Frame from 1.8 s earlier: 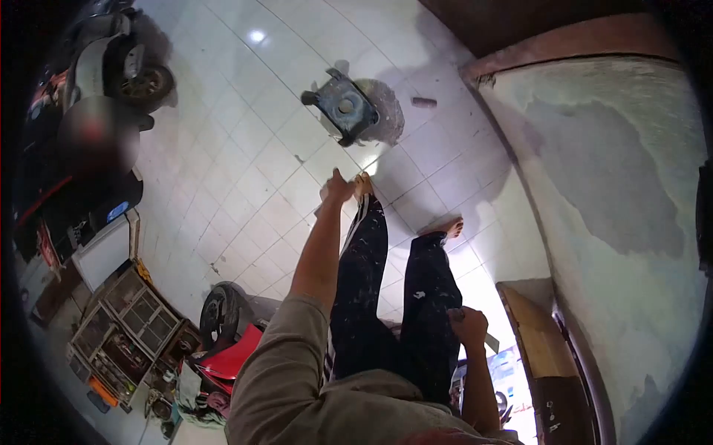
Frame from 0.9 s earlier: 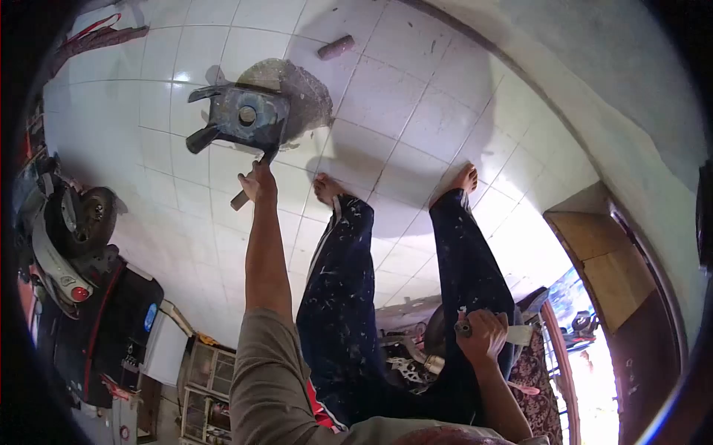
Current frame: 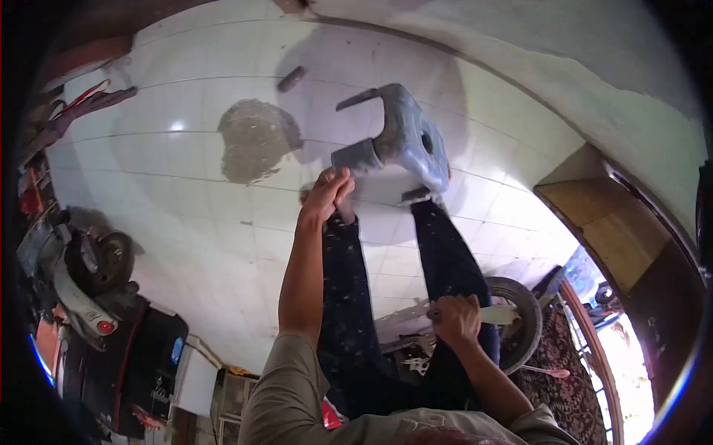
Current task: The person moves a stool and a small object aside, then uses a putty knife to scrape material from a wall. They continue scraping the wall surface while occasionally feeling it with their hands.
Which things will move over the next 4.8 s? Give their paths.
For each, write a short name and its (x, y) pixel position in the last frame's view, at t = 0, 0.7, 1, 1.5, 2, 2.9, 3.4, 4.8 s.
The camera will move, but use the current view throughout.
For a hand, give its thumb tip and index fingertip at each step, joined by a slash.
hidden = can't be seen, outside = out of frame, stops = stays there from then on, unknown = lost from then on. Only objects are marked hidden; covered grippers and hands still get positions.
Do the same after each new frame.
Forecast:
blue plastic stool: (410, 142) (390, 107) (375, 105) (383, 150) (376, 169) (414, 189) stops
putty knife: (472, 315) (483, 312) (483, 309) (483, 310) (482, 308) (551, 363) hidden hidden
folded brown sandpaper: (306, 196) (369, 188) (360, 187) (368, 211) (344, 206) (393, 320) hidden hidden
left hand: (344, 168)/(337, 186) (336, 154)/(347, 167) (327, 156)/(340, 170) (336, 191)/(344, 196) (319, 173)/(326, 177) (400, 313)/(399, 293) unknown
right hand: (435, 312)/(439, 308) (445, 311)/(451, 307) (447, 299)/(455, 307) (447, 314)/(450, 303) (445, 298)/(456, 307) (536, 372)/(536, 363) unknown

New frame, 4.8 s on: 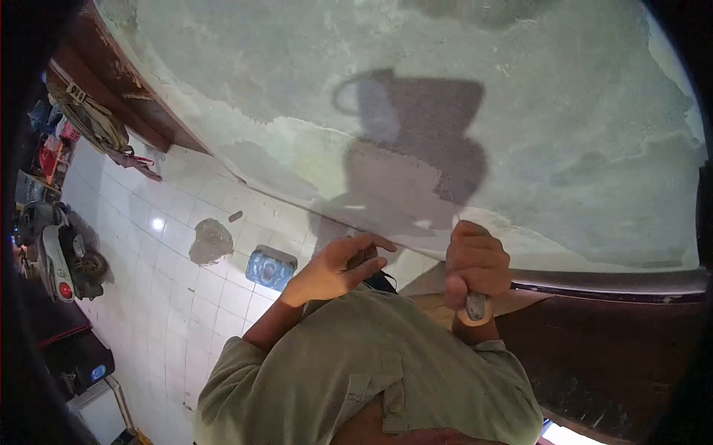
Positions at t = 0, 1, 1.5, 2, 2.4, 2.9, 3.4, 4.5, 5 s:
putty knife: (472, 278) (451, 221) (472, 225) (474, 238) (441, 275) (401, 229) (395, 217) (390, 189) (385, 184)
folded brown sandpaper: (359, 258) (361, 241) (347, 241) (348, 243) (356, 230) (367, 214) (378, 198) (331, 222) (318, 220)
left hand: (383, 261)/(391, 249) (388, 244)/(394, 233) (371, 244)/(379, 232) (362, 255)/(369, 243) (366, 241)/(371, 233) (370, 210)/(365, 199) (387, 219)/(357, 168) (414, 228)/(370, 158) (403, 235)/(358, 159)
right hand: (445, 268)/(453, 269) (419, 270)/(441, 269) (459, 242)/(461, 240) (447, 249)/(457, 251) (410, 267)/(427, 277) (430, 288)/(418, 225) (389, 239)/(394, 204) (393, 212)/(403, 180) (393, 216)/(396, 181)

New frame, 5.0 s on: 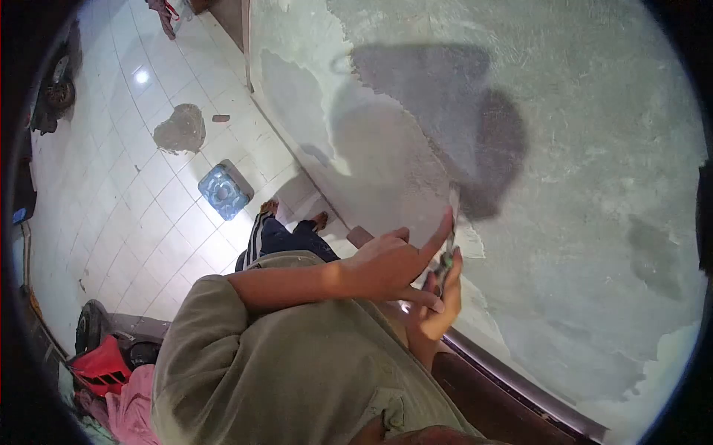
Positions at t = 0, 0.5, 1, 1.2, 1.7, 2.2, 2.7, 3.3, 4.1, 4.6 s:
putty knife: (448, 249) (445, 241) (437, 238) (437, 214) (444, 235) (441, 233) (421, 202) (434, 201) (429, 213) (424, 212)
folded brown sandpaper: (361, 238) (359, 235) (348, 232) (347, 222) (350, 226) (346, 224) (327, 202) (333, 199) (328, 207) (322, 204)
left hand: (439, 307)/(441, 209) (438, 307)/(441, 205) (435, 293)/(427, 187) (439, 280)/(425, 175) (435, 302)/(436, 199) (426, 296)/(434, 194) (418, 268)/(409, 161) (423, 274)/(421, 163) (417, 279)/(420, 170) (412, 273)/(413, 166)
right hand: (433, 278)/(456, 251) (432, 268)/(457, 241) (419, 262)/(448, 234) (425, 241)/(449, 210) (433, 262)/(457, 232) (426, 260)/(451, 230) (409, 231)/(435, 198) (418, 234)/(452, 201) (414, 242)/(442, 204) (411, 246)/(439, 208)

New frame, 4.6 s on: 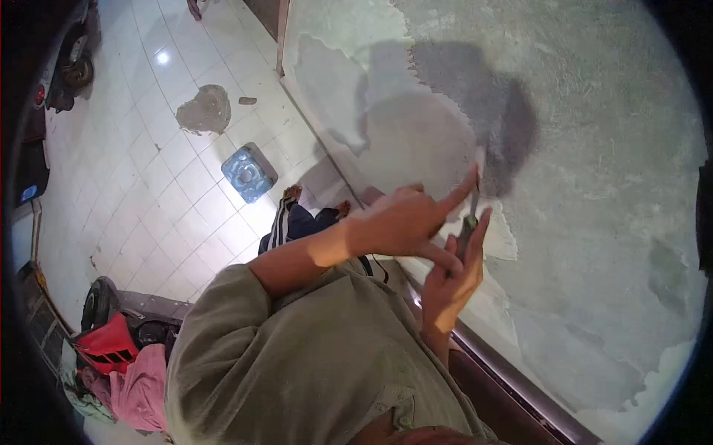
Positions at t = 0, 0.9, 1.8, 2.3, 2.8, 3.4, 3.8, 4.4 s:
putty knife: (472, 214) (467, 196) (466, 198) (452, 171) (460, 271) (489, 319) (529, 332) (497, 268)
folded brown sandpaper: (373, 197) (364, 192) hidden hidden hidden hidden (431, 239) (384, 247)
left hand: (456, 271)/(465, 168) (454, 249)/(466, 149) (454, 242)/(459, 147) (436, 214)/(443, 129) (448, 232)/(451, 196) (459, 281)/(448, 270) (444, 256)/(454, 217) (398, 260)/(424, 234)
right hand: (456, 245)/(487, 211) (447, 228)/(486, 195) (448, 234)/(492, 201) (435, 205)/(473, 169) (442, 304)/(478, 263) (529, 374)/(513, 362) (493, 375)/(493, 361) (425, 304)/(448, 304)

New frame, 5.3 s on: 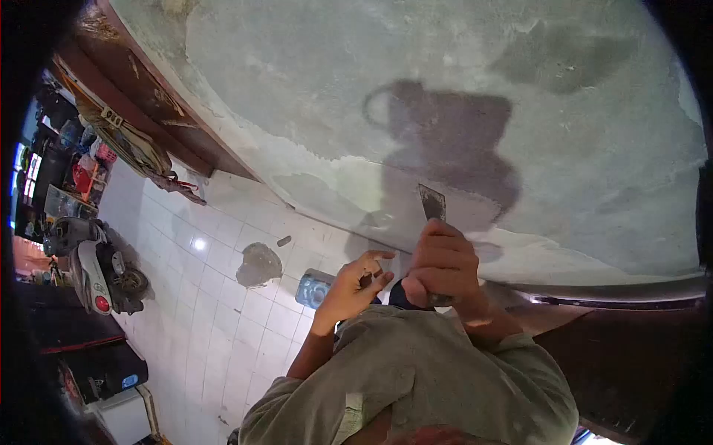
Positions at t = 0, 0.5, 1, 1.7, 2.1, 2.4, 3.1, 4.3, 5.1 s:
putty knife: (436, 225) (433, 214) (403, 217) (450, 213) (440, 229) (515, 265) (543, 255) (465, 301) (465, 239)
folded brown sandpaper: (367, 279) (366, 273) (364, 297) (354, 313) (353, 304) (353, 298) (426, 304) hidden hidden
left hand: (391, 276)/(391, 259) (385, 273)/(390, 258) (391, 294)/(395, 276) (378, 313)/(378, 293) (372, 305)/(374, 287) (378, 290)/(374, 282) (448, 301)/(450, 284) (464, 270)/(476, 287) (459, 224)/(465, 217)
right hand: (399, 272)/(419, 279) (384, 260)/(406, 262) (360, 203)/(390, 222) (428, 189)/(444, 218) (429, 212)/(441, 234) (545, 289)/(530, 296) (539, 293)/(528, 294) (450, 371)/(469, 359) (482, 278)/(485, 246)

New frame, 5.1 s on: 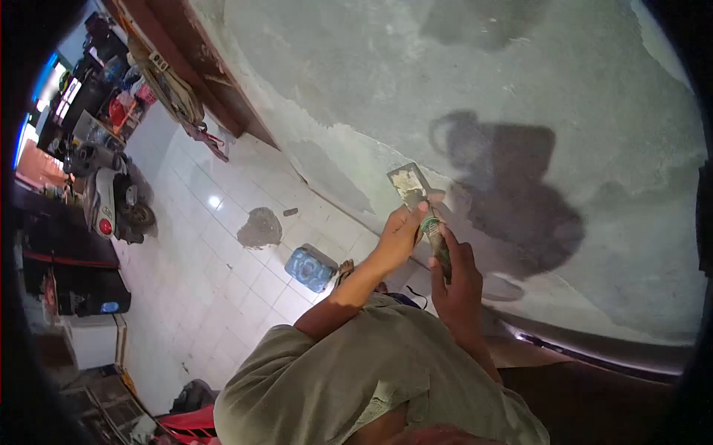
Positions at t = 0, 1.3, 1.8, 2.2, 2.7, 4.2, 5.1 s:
putty knife: (428, 220) (415, 203) (417, 207) (411, 205) (413, 211) (417, 213) (393, 199)
left hand: (423, 202)/(436, 202) (405, 185)/(420, 196) (410, 186)/(428, 202) (405, 184)/(422, 198) (408, 188)/(425, 205) (414, 188)/(426, 205) (384, 174)/(398, 188)
right hand: (436, 264)/(445, 231) (415, 239)/(419, 221) (420, 248)/(426, 227) (411, 243)/(417, 222) (409, 249)/(416, 232) (412, 249)/(420, 235) (395, 229)/(401, 212)

